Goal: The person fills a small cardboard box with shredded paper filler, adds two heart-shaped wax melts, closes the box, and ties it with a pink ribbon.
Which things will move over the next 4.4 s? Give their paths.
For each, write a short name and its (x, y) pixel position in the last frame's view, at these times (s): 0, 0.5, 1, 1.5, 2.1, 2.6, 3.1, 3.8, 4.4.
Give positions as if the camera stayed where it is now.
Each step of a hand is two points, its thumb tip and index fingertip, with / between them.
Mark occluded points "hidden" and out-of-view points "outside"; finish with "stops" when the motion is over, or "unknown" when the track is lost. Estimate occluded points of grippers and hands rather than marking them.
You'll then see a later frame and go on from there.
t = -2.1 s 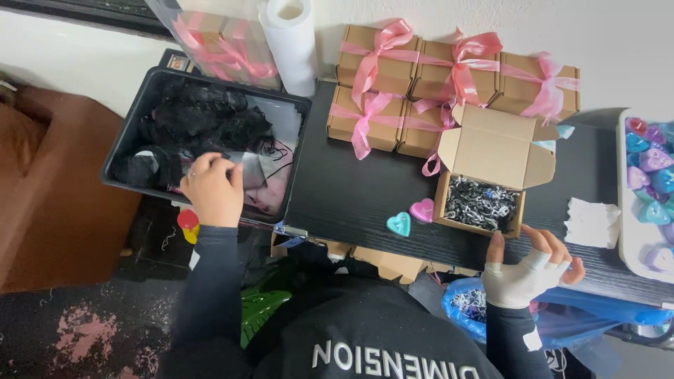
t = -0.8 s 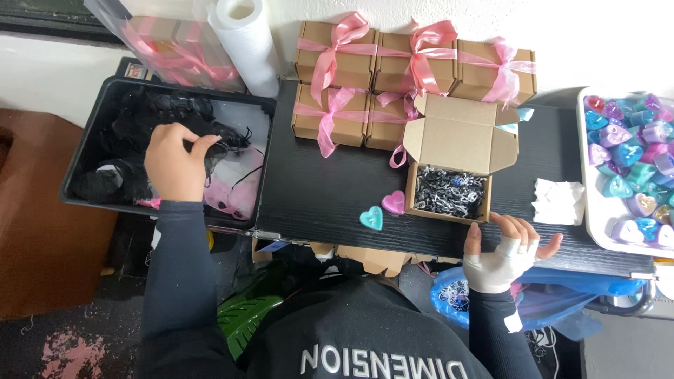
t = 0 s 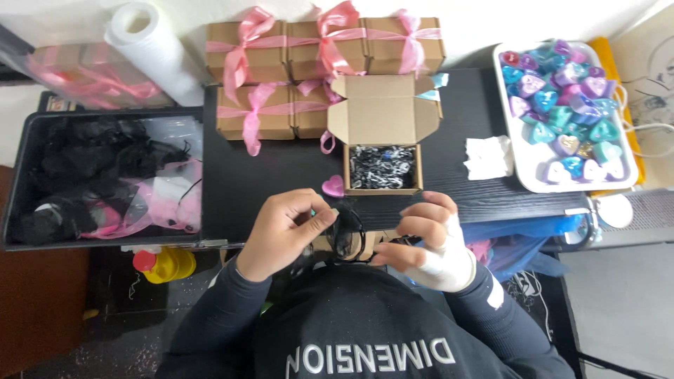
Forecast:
teal heart wax melt: (313, 213) (313, 213) (313, 213) (313, 213) (313, 213) (313, 213) (313, 213) (404, 216) (405, 226)
black organza drawstring pouch: (343, 230) (398, 244) (429, 264) (411, 249) (370, 224) (341, 237) (283, 243) (355, 237) (389, 227)
left hand: (336, 216)/(326, 221) (383, 233)/(372, 204) (418, 290)/(409, 278) (401, 257)/(397, 245) (313, 222)/(298, 214) (362, 265)/(356, 214) (311, 248)/(285, 220) (370, 241)/(357, 216) (401, 242)/(393, 203)
right hand: (372, 256)/(383, 247) (410, 276)/(424, 259) (445, 279)/(457, 265) (432, 270)/(438, 259) (398, 239)/(399, 235) (370, 266)/(367, 251) (333, 223)/(296, 213) (394, 237)/(400, 202) (399, 250)/(401, 214)

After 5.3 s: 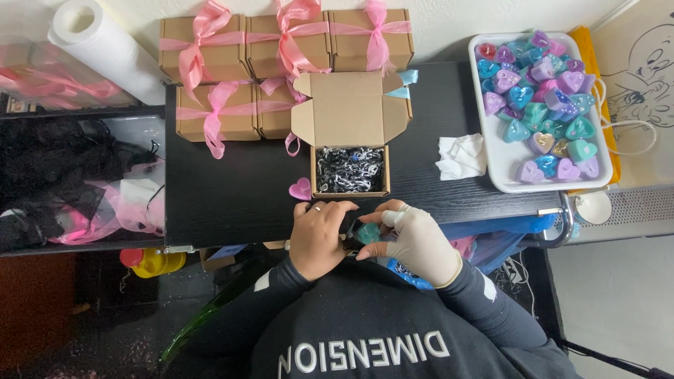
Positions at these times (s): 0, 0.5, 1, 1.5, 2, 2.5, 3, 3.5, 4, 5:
teal heart wax melt: (368, 233) (358, 226) (349, 224) (347, 219) (345, 223) (347, 224) (344, 227) (346, 225) (349, 221) (365, 230)
black organza drawstring pouch: (353, 232) (350, 229) (349, 227) (349, 221) (349, 220) (356, 217) (350, 228) (351, 226) (357, 219) (368, 238)
left hand: (354, 238)/(354, 207) (361, 244)/(351, 207) (358, 239)/(354, 202) (348, 228)/(346, 196) (365, 231)/(350, 194) (367, 235)/(353, 193) (362, 239)/(352, 193) (364, 238)/(355, 198) (355, 240)/(342, 191) (352, 244)/(366, 217)
right hand: (361, 261)/(364, 219) (351, 252)/(367, 212) (347, 246)/(362, 222) (349, 238)/(364, 228) (364, 220)/(367, 211) (371, 211)/(367, 197) (375, 236)/(374, 225) (369, 222)/(370, 219) (390, 207)/(384, 194) (393, 242)/(394, 228)

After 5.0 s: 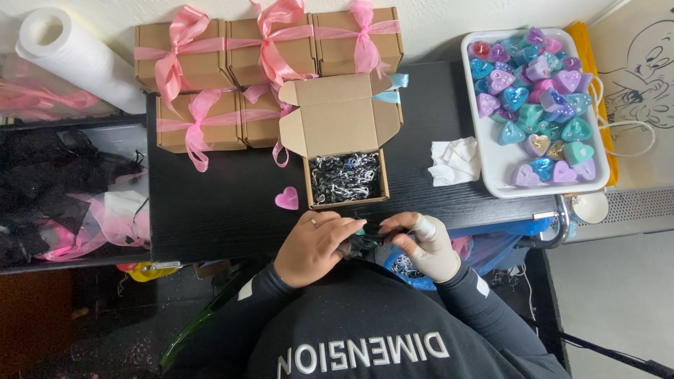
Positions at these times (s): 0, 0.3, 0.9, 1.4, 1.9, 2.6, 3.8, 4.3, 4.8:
teal heart wax melt: (358, 233) (356, 232) (356, 246) (361, 242) (364, 231) (373, 216) (360, 225) (368, 225) (358, 230)
black organza drawstring pouch: (362, 240) (362, 244) (358, 243) (361, 244) (359, 240) (364, 225) (366, 221) (378, 216) (380, 222)
left hand: (347, 246)/(359, 220) (347, 245)/(360, 233) (349, 257)/(354, 233) (347, 242)/(362, 225) (344, 248)/(359, 220) (339, 228)/(346, 227) (376, 240)/(366, 201) (380, 237)/(372, 196) (370, 242)/(361, 212)
right hand: (388, 243)/(389, 229) (372, 235)/(368, 207) (366, 223)/(360, 206) (375, 227)/(372, 194) (352, 247)/(350, 195) (376, 221)/(378, 195) (377, 219)/(383, 213) (390, 207)/(398, 194) (419, 203)/(421, 187)

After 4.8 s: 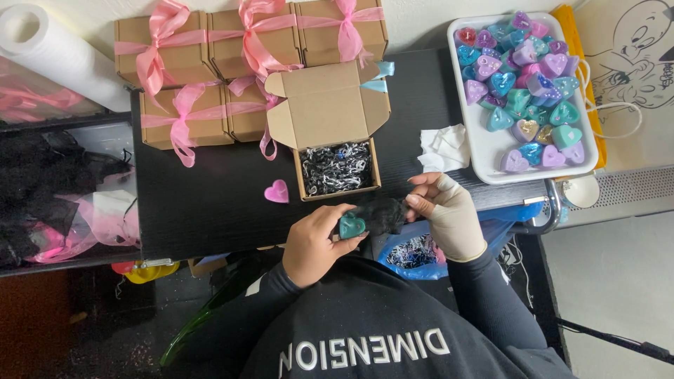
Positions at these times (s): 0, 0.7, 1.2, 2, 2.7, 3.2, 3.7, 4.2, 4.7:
teal heart wax melt: (351, 225) (344, 222) (354, 228) (325, 164) (314, 175) (319, 170) (320, 172) (319, 178) (319, 178)
pink heart wax melt: (276, 192) (276, 192) (276, 192) (276, 192) (276, 192) (276, 192) (278, 191) (270, 203) (340, 238)
black organza drawstring pouch: (373, 217) (363, 215) (354, 225) (321, 166) (311, 167) (315, 167) (317, 168) (319, 175) (319, 175)
left hand: (363, 237)/(353, 208) (357, 233)/(344, 206) (359, 239)/(352, 207) (320, 219)/(307, 202) (307, 215)/(300, 201) (286, 198)/(262, 174) (299, 205)/(277, 176) (292, 215)/(266, 184) (358, 264)/(345, 213)
right hand: (412, 197)/(413, 181) (412, 199)/(418, 187) (360, 234)/(353, 198) (322, 174)/(322, 146) (323, 184)/(315, 161) (332, 180)/(330, 157) (327, 181)/(326, 157) (323, 214)/(328, 198) (354, 250)/(337, 197)

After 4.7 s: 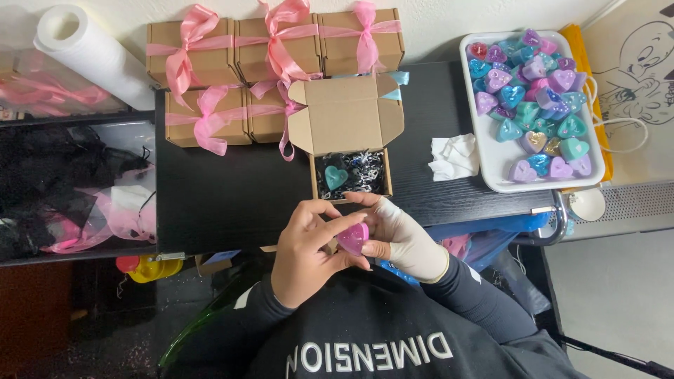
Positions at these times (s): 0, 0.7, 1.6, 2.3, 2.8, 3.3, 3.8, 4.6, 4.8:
pink heart wax melt: (353, 237) (406, 248) (413, 210) (430, 234) (395, 229) (411, 230) (411, 246) (365, 265) (371, 251)
black organza drawstring pouch: hidden (351, 218) (369, 237) (369, 239) (365, 241) (374, 271) (366, 263) (356, 265) (360, 254)
left hand: (368, 264)/(357, 213) (293, 223)/(311, 181) (363, 253)/(354, 217) (357, 245)/(343, 223) (359, 247)/(342, 227) (363, 304)/(346, 285) (361, 282)/(356, 273) (370, 267)/(364, 258) (346, 246)/(345, 204)
right hand: (365, 249)/(349, 197) (409, 271)/(407, 226) (424, 220)/(414, 186) (427, 250)/(433, 215) (393, 248)/(399, 206) (419, 249)/(412, 195) (410, 271)/(413, 222) (365, 286)/(365, 226) (372, 277)/(377, 223)

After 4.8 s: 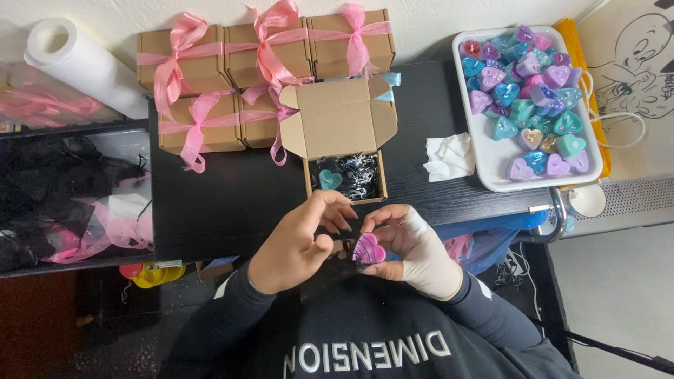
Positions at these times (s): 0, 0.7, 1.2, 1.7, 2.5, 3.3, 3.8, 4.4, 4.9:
pink heart wax melt: (369, 249) (375, 238) (360, 236) (352, 223) (362, 226) (366, 227) (364, 225) (375, 235) (369, 241)
black organza drawstring pouch: (358, 253) (362, 234) (357, 239) (353, 227) (364, 238) (365, 240) (367, 242) (388, 249) (371, 253)
left hand: (342, 245)/(342, 203) (361, 261)/(365, 204) (363, 257)/(366, 200) (367, 239)/(360, 192) (376, 247)/(369, 194) (364, 243)/(369, 198) (361, 240)/(368, 204) (369, 242)/(374, 228) (359, 216)/(365, 219)
right hand: (370, 275)/(374, 222) (378, 265)/(383, 212) (363, 263)/(371, 225) (356, 251)/(367, 222) (375, 226)/(379, 223) (372, 246)/(377, 225) (374, 241)/(380, 234) (389, 217)/(388, 217) (381, 221)/(380, 220)

